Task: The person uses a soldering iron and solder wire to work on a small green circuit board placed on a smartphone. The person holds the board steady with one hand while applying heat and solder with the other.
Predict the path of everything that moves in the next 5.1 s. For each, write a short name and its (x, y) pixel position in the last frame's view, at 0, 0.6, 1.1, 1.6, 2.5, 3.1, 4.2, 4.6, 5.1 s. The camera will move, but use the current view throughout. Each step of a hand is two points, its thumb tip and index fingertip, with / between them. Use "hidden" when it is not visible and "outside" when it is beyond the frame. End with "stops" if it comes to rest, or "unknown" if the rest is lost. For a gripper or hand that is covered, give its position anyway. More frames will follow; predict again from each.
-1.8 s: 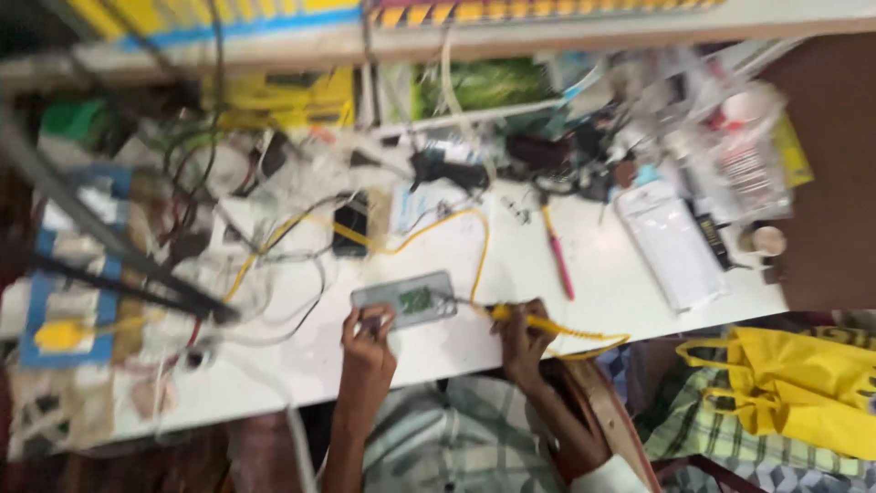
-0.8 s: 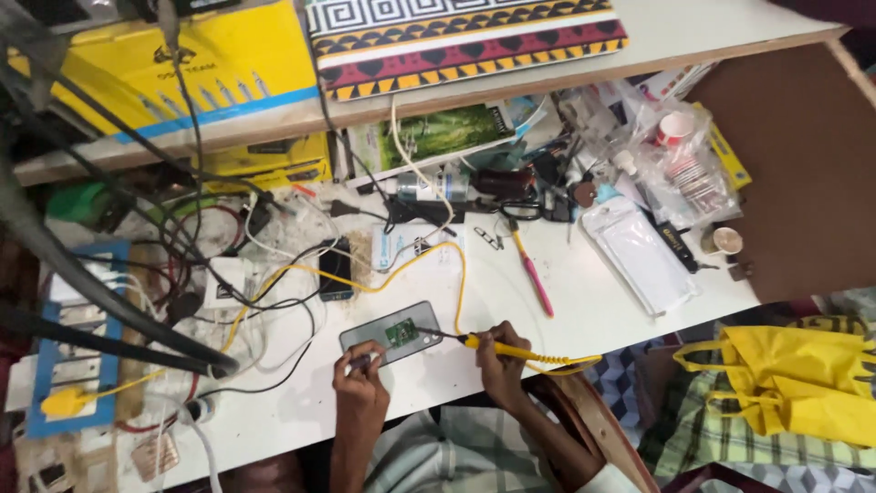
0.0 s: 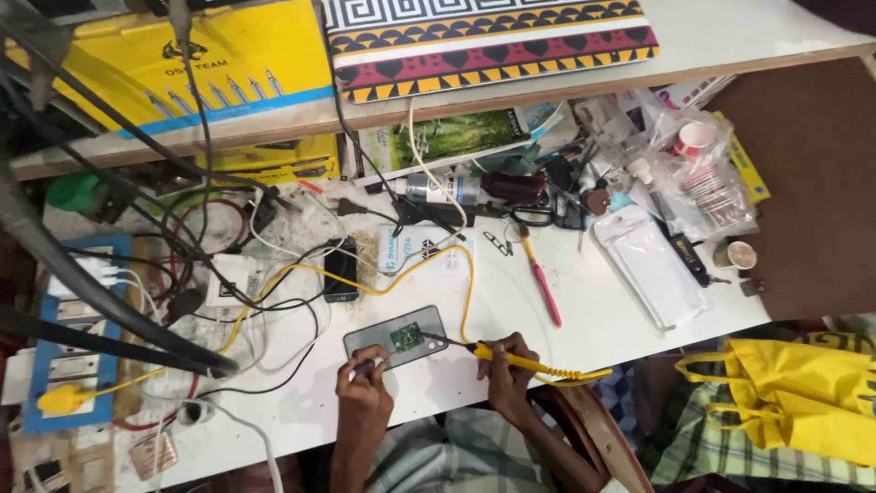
yellow soldering iron: (512, 359) (521, 355) (510, 359) (515, 344) (520, 344) (515, 351) (477, 330) (497, 345) (486, 326)
left hand: (380, 369)/(370, 363) (386, 372)/(364, 364) (380, 377)/(381, 368) (387, 364)/(390, 354) (385, 372)/(382, 369) (383, 370)/(365, 371) (381, 372)/(365, 372) (383, 372)/(388, 363) (388, 363)/(389, 363)
right hand: (500, 343)/(492, 353) (524, 346)/(501, 342) (506, 349)/(488, 334) (502, 340)/(490, 330) (511, 331)/(503, 335) (510, 339)/(505, 345) (456, 317)/(466, 336) (483, 320)/(482, 332) (469, 320)/(462, 312)

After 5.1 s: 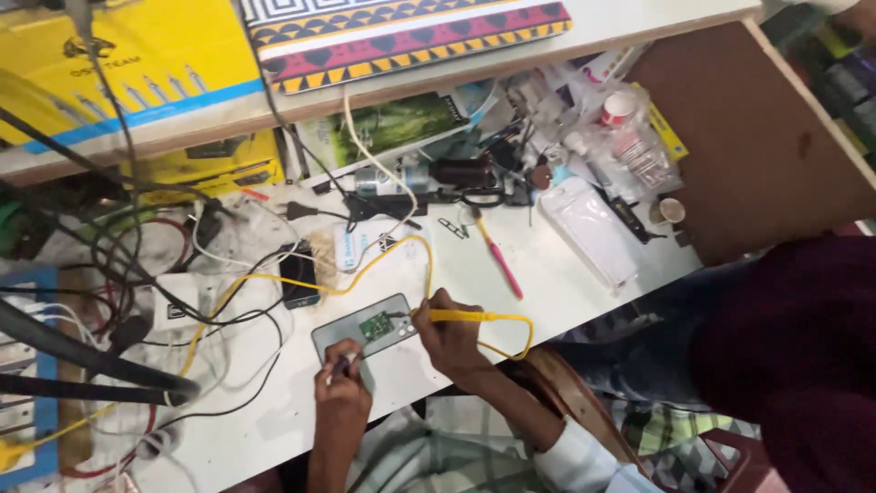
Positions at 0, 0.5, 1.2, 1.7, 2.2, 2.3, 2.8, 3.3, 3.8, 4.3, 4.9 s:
yellow soldering iron: (452, 315) (456, 314) (460, 308) (437, 335) (459, 310) (462, 318) (476, 346) (477, 346) (487, 340) (478, 317) (486, 329)
purple solder wire dispenser: (339, 366) (342, 368) (337, 368) (325, 388) (356, 350) (355, 352) (337, 367) (331, 370) (334, 373) (333, 355) (335, 365)
left hand: (360, 368)/(362, 367) (358, 370)/(361, 368) (353, 369)/(351, 362) (342, 400)/(335, 376) (365, 366)/(368, 355) (366, 361)/(363, 356) (351, 365)/(334, 361) (348, 362)/(326, 356) (337, 349)/(341, 330) (349, 361)/(328, 354) (347, 366)/(330, 362)
right hand: (435, 312)/(427, 304) (423, 304)/(434, 318) (428, 297)/(439, 309) (404, 319)/(421, 336) (426, 310)/(430, 310) (431, 311)/(439, 319) (450, 334)/(456, 334) (458, 332)/(463, 343) (468, 330)/(468, 337) (465, 311)/(462, 324) (472, 328)/(466, 336)

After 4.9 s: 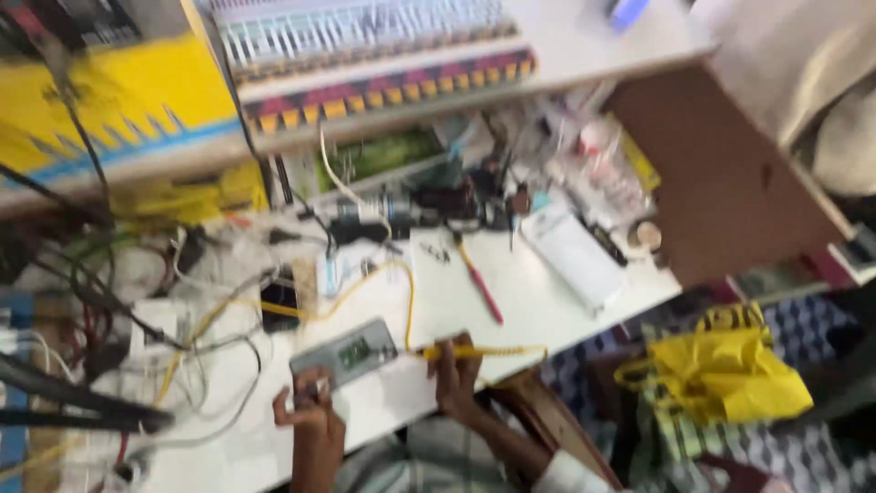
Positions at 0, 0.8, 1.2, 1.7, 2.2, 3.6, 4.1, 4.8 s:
right hand: (445, 352)/(440, 360) (447, 339)/(444, 345) (440, 336)/(441, 347) (440, 336)/(437, 347) (440, 339)/(441, 352) (456, 334)/(455, 345) (447, 336)/(450, 347) (448, 345)/(454, 355)

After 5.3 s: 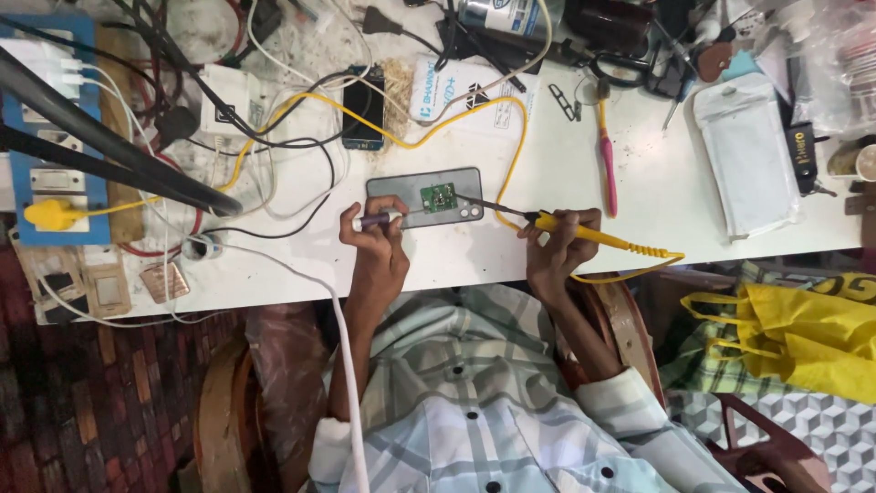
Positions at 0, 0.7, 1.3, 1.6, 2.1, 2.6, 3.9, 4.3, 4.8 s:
yellow soldering iron: (575, 230) (571, 227) (569, 229) (565, 236) (560, 237) (555, 246) (552, 274) (556, 261) (575, 241)
purple solder wire dispenser: (375, 220) (375, 222) (378, 224) (377, 223) (378, 217) (377, 219) (396, 221) stops
left hand: (395, 223)/(368, 207) (396, 224)/(370, 208) (396, 227)/(370, 210) (397, 224)/(373, 208) (398, 223)/(374, 208) (397, 223)/(376, 215) (412, 233)/(401, 219) (405, 229)/(386, 216) (415, 236)/(409, 230)
right hand: (570, 217)/(559, 221) (564, 208)/(556, 213) (558, 212)/(556, 218) (552, 218)/(553, 222) (547, 225)/(552, 229) (540, 223)/(543, 231) (537, 253)/(543, 259) (535, 240)/(538, 236) (573, 225)/(567, 227)

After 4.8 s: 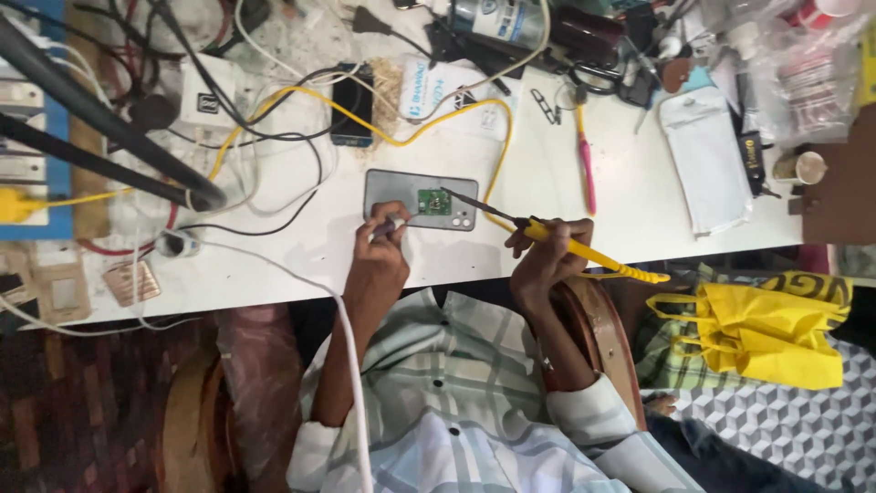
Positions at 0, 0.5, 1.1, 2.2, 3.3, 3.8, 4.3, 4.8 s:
yellow soldering iron: (564, 244) (551, 245) (549, 241) (529, 241) (579, 252) (574, 240) (566, 240) (564, 244)
right hand: (564, 227)/(555, 229) (552, 226)/(539, 230) (545, 225)/(534, 233) (509, 216)/(516, 216) (591, 240)/(572, 246) (578, 226)/(563, 230) stops

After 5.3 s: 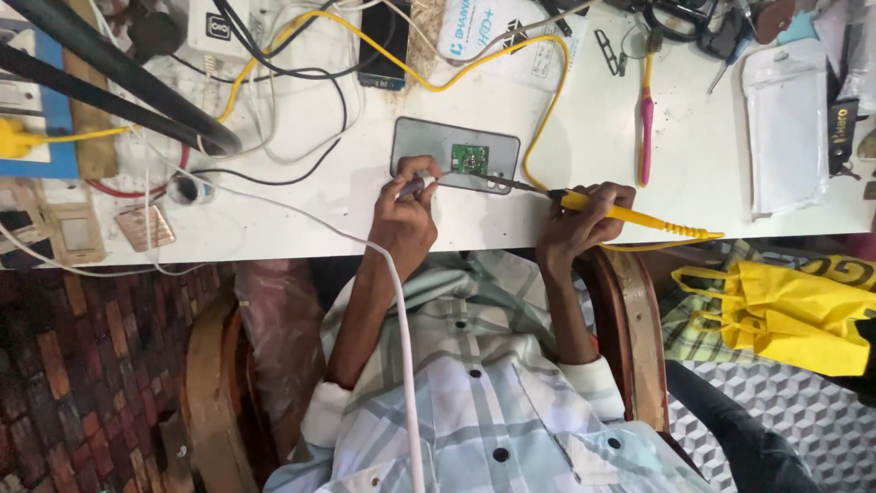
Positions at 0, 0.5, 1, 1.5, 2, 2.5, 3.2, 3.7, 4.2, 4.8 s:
yellow soldering iron: (602, 208) (604, 190) (591, 169) (615, 207) (609, 206) (607, 206) (592, 204) (614, 210) (608, 211) (600, 216)
left hand: (434, 193)/(410, 172) (435, 198)/(420, 182) (428, 198)/(425, 185) (439, 181)/(431, 198) (440, 181)/(418, 182) (438, 181)/(418, 185) (436, 180)/(416, 180) (441, 179)/(417, 190) (440, 178)/(417, 185) (439, 184)/(429, 190)
right hand: (613, 195)/(594, 195) (598, 164)/(584, 175) (545, 144)/(553, 153) (629, 189)/(608, 194) (616, 188)/(598, 194) (612, 186)/(597, 195) (580, 171)/(572, 187) (624, 196)/(607, 198) (616, 193)/(599, 197) (592, 192)/(585, 202)

